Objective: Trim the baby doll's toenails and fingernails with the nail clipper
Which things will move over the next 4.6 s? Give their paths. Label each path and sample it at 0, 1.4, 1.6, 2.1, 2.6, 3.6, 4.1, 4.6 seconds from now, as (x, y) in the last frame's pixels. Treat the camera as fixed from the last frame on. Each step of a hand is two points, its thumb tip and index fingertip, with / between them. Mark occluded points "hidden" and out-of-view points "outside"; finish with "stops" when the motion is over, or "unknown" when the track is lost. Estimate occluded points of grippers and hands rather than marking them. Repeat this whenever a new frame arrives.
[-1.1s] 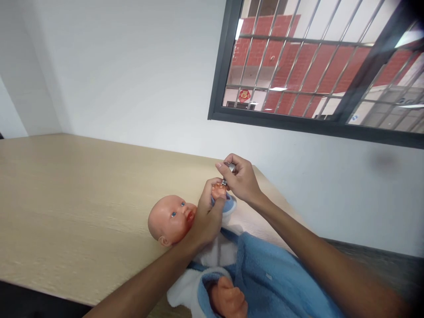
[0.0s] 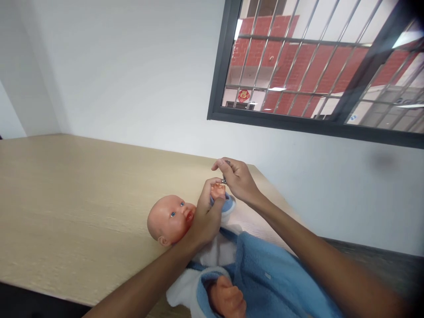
metal nail clipper: (225, 178) (225, 179) (225, 179) (224, 173) (229, 171) (232, 167) stops
left hand: (224, 191)/(224, 184) (223, 191)/(225, 185) (224, 191)/(225, 184) (220, 185)/(228, 184) (221, 185)/(228, 194) (226, 193)/(225, 183) stops
right hand: (218, 158)/(214, 172) (218, 162)/(211, 163) (219, 161)/(215, 162) (212, 173)/(215, 170) (216, 173)/(238, 179) (223, 160)/(240, 173) (222, 163)/(242, 175) (220, 166)/(240, 175)

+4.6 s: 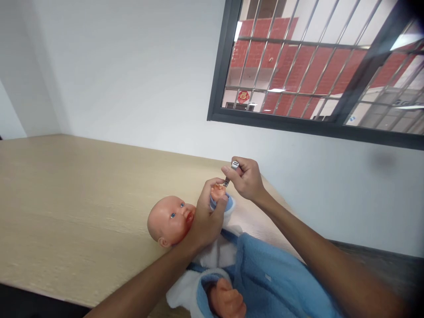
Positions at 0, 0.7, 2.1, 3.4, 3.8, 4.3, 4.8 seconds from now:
metal nail clipper: (232, 170) (232, 171) (230, 169) (231, 169) (231, 169) (238, 167) (270, 235)
baby doll in blue and white outfit: (228, 257) (228, 257) (227, 258) (227, 258) (228, 258) (226, 256) (219, 242)
left hand: (226, 194)/(225, 183) (226, 194)/(226, 184) (226, 193)/(225, 182) (226, 193)/(225, 183) (226, 193)/(225, 185) (226, 192)/(225, 184) (204, 186)/(198, 173)
right hand: (220, 167)/(240, 176) (220, 168)/(241, 177) (215, 170)/(237, 176) (217, 169)/(237, 179) (220, 167)/(236, 179) (225, 166)/(243, 176) (273, 215)/(273, 231)

